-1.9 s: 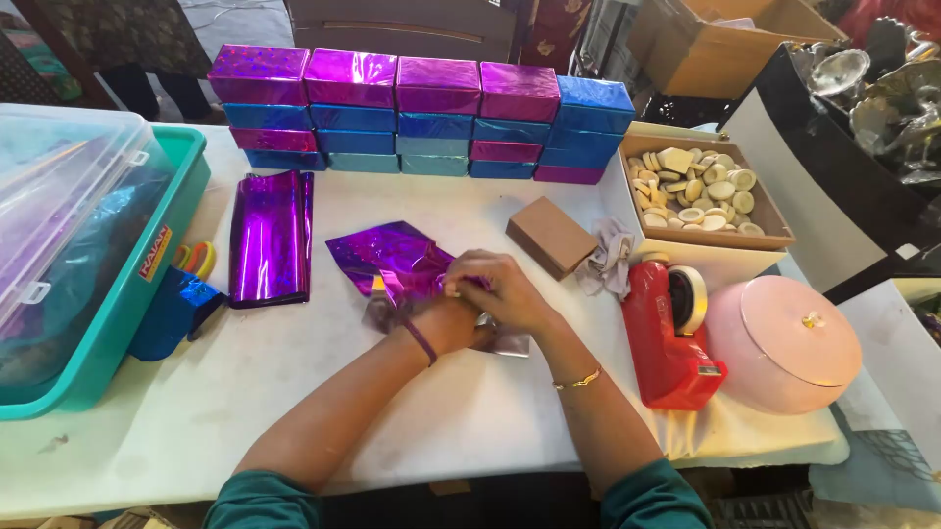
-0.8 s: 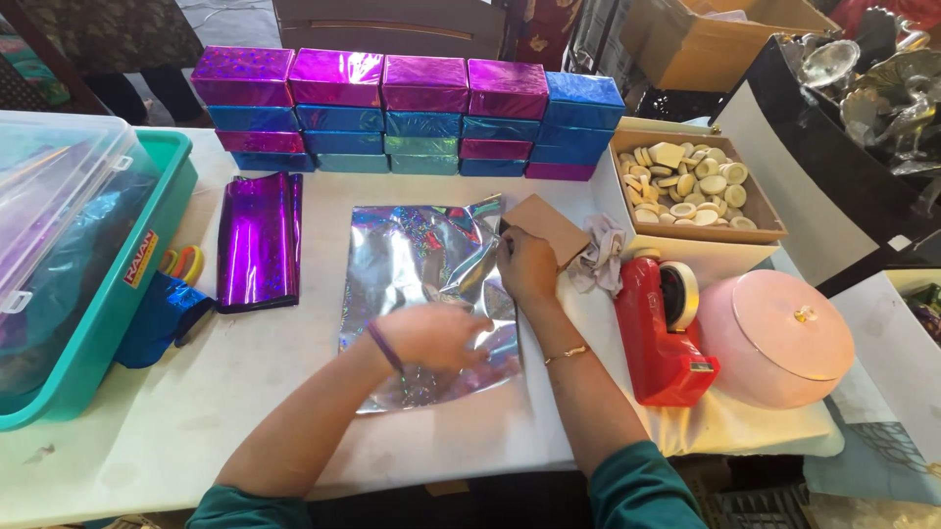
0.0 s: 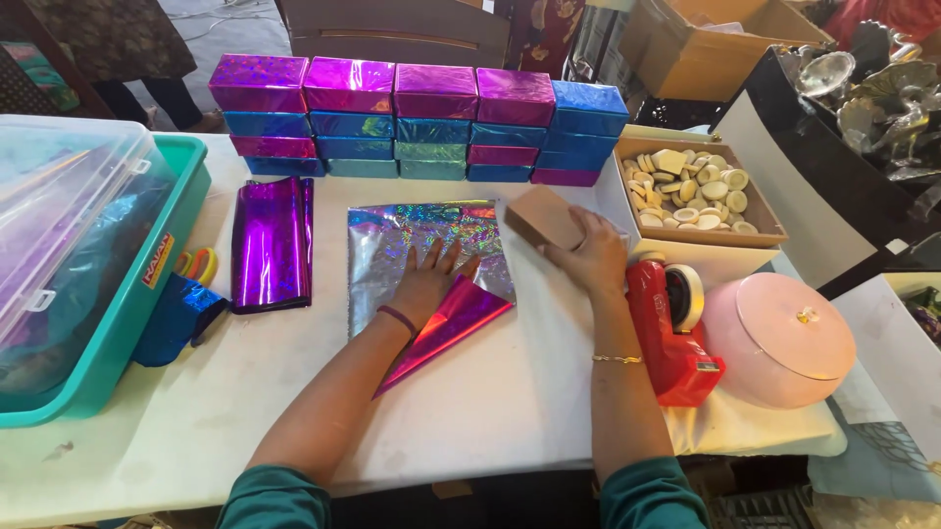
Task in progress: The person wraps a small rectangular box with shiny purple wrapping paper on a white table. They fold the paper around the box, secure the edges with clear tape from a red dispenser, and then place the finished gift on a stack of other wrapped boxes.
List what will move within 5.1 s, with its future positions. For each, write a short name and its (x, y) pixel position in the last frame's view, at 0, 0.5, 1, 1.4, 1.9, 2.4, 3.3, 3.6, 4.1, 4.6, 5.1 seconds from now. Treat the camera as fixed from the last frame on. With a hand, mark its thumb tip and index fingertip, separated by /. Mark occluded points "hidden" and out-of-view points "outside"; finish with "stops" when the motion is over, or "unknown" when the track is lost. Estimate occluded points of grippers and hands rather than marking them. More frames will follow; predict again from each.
shiny purple and silver wrapping sheet: (429, 282) (425, 286) (439, 326) (431, 327) (435, 328) (434, 316) (440, 263) (434, 266) (437, 263) (413, 260) (413, 261)
small brown rectangular box: (545, 219) (466, 237) (446, 277) (430, 289) (435, 288) (432, 274) hidden hidden hidden hidden hidden
left hand: (456, 284)/(478, 257) (491, 337)/(498, 285) (412, 239)/(420, 234) (409, 248)/(408, 229) (420, 326)/(443, 250) (421, 302)/(434, 232) (420, 255)/(427, 250) (418, 235)/(427, 225) (420, 244)/(416, 230) (358, 217)/(337, 247) (354, 257)/(353, 228)
right hand: (545, 252)/(573, 209) (479, 265)/(489, 226) (470, 305)/(469, 259) (456, 324)/(450, 274) (483, 277)/(489, 236) (486, 287)/(484, 250) (518, 241)/(486, 230) (483, 257)/(490, 213) (480, 259)/(485, 219) (437, 299)/(438, 273) (437, 301)/(439, 276)

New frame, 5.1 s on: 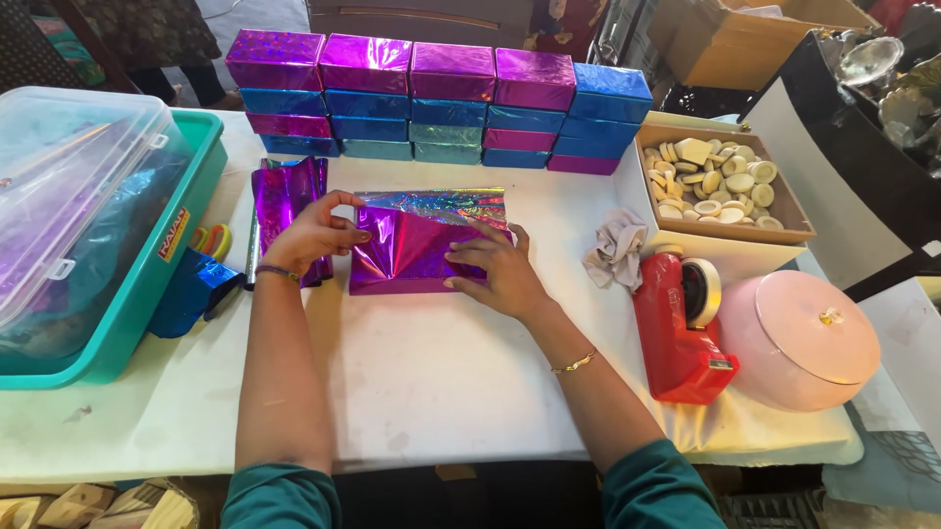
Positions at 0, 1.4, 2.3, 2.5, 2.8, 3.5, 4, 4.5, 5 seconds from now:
shiny purple and silver wrapping sheet: (423, 247) (428, 248) (445, 247) (446, 246) (445, 245) (443, 248) (444, 253) (444, 266) (439, 288)
left hand: (366, 241)/(365, 212) (395, 214)/(374, 200) (435, 300)/(437, 232) (434, 298)/(434, 229) (433, 297)/(433, 230) (433, 295)/(433, 232) (438, 310)/(437, 233) (432, 273)/(425, 270) (427, 283)/(433, 264)
right hand: (447, 288)/(450, 263) (455, 299)/(457, 227) (456, 303)/(456, 232) (456, 287)/(461, 225) (464, 264)/(469, 218) (454, 287)/(459, 223) (457, 264)/(459, 223) (466, 295)/(462, 274) (454, 284)/(452, 256)

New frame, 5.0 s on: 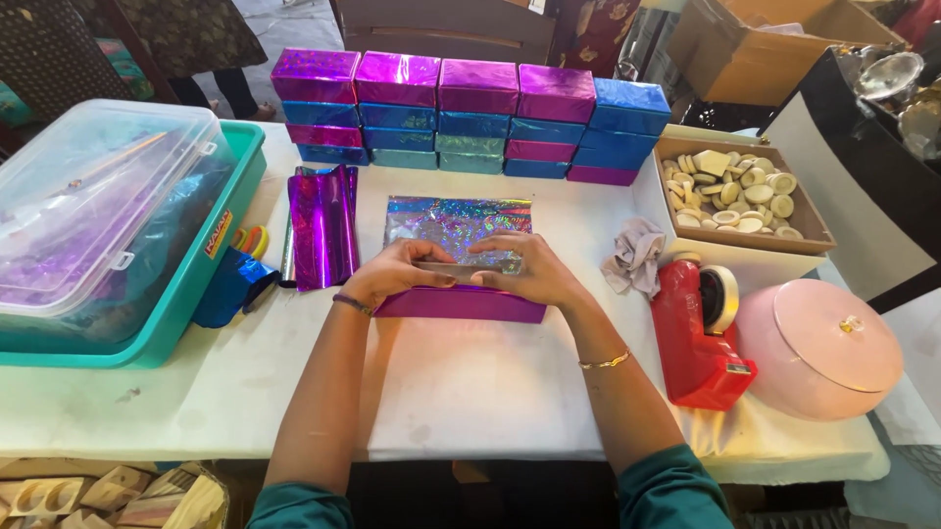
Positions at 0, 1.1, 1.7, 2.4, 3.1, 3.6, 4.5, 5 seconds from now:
shiny purple and silver wrapping sheet: (459, 287) (452, 288) (455, 290) (456, 286) (433, 290) (434, 293) (437, 293) (442, 295)
small brown rectangular box: (459, 270) (462, 273) (464, 271) (464, 271) (434, 265) stops
piece of clear tape: hidden hidden (733, 332) (753, 383) (452, 263) stops
right hand: (474, 283)/(472, 257) (731, 349)/(733, 352) (746, 346)/(746, 344) (754, 385)/(764, 371) (452, 289)/(441, 249) (454, 283)/(437, 223) (462, 275)/(461, 270) (458, 280)/(461, 278)

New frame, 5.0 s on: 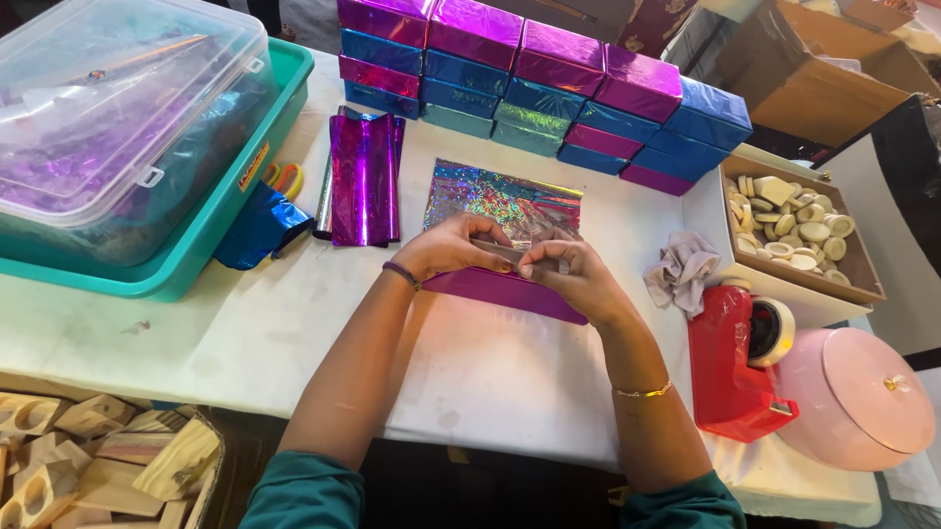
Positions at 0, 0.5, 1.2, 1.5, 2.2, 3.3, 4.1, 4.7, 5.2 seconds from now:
shiny purple and silver wrapping sheet: (500, 284) (500, 284) (503, 281) (509, 273) (506, 244) (514, 234) (529, 250) (550, 223) (556, 221)
left hand: (503, 270)/(508, 252) (505, 271)/(508, 252) (507, 266)/(511, 250) (503, 256)/(508, 249) (495, 210)/(497, 215) (509, 184)/(509, 167) (506, 248)/(508, 248) (534, 245)/(537, 237) (528, 248)/(539, 204)
right hand: (523, 272)/(526, 271) (519, 277)/(522, 271) (523, 258)/(541, 240) (527, 255)/(534, 246) (524, 301)/(528, 216) (531, 284)/(535, 246) (543, 299)/(553, 208) (559, 256)/(560, 236) (561, 246)/(563, 235)

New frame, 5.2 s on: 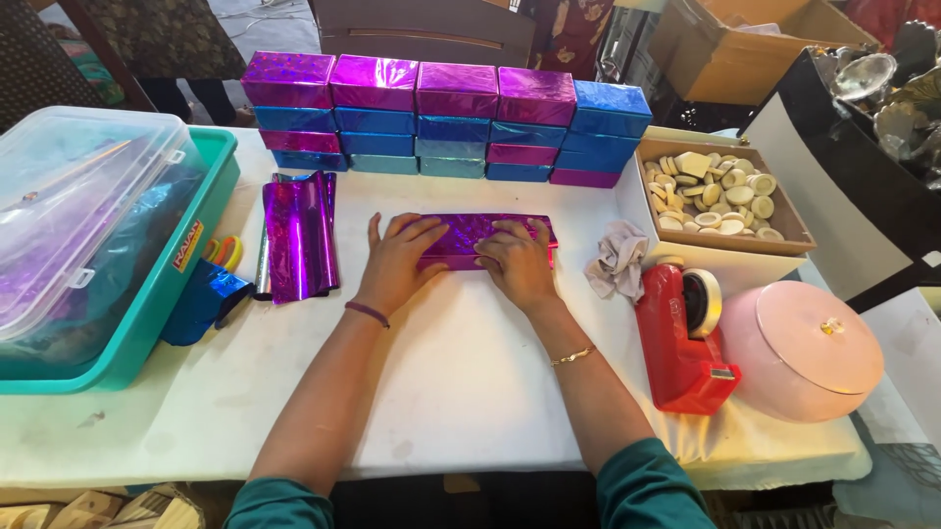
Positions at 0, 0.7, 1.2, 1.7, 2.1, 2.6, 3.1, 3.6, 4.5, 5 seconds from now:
piece of clear tape: hidden hidden hidden hidden (716, 337) (721, 370) (741, 386) (533, 294) (482, 243) (484, 243)
left hand: (446, 271)/(446, 227) (448, 258)/(453, 244) (446, 257)/(451, 247) (444, 256)/(451, 244) (444, 259)/(450, 245) (443, 257)/(450, 245) (445, 256)/(450, 243) (445, 260)/(451, 244) (474, 273)/(466, 262) (462, 275)/(464, 266)
right hand: (478, 262)/(478, 251) (474, 257)/(475, 248) (567, 245)/(573, 241) (718, 354)/(726, 359) (729, 355)/(736, 354) (732, 370)/(748, 346) (744, 389)/(764, 375) (531, 295)/(531, 289) (486, 246)/(490, 227) (488, 250)/(495, 230)

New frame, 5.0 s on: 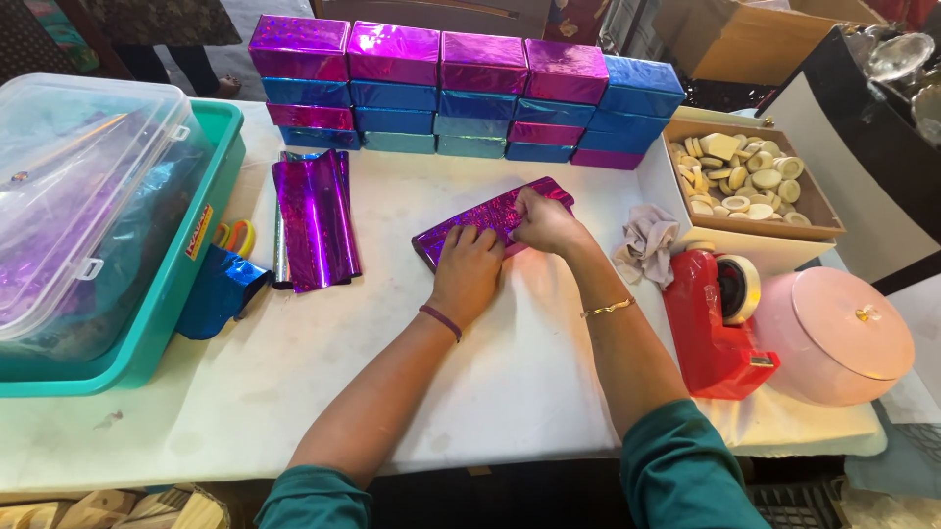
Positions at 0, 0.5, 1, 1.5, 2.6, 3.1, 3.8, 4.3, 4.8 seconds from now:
left hand: (495, 262)/(496, 253) (493, 260)/(497, 250) (499, 260)/(499, 250) (498, 261)/(499, 252) (503, 258)/(499, 249) (504, 260)/(502, 233) (495, 256)/(498, 239) (493, 256)/(496, 248) (491, 257)/(495, 249)
right hand: (517, 235)/(524, 214) (510, 230)/(519, 213) (518, 239)/(529, 222) (531, 256)/(520, 224) (532, 238)/(536, 193) (527, 245)/(521, 192) (521, 240)/(525, 183) (525, 220)/(523, 215) (516, 223)/(529, 194)

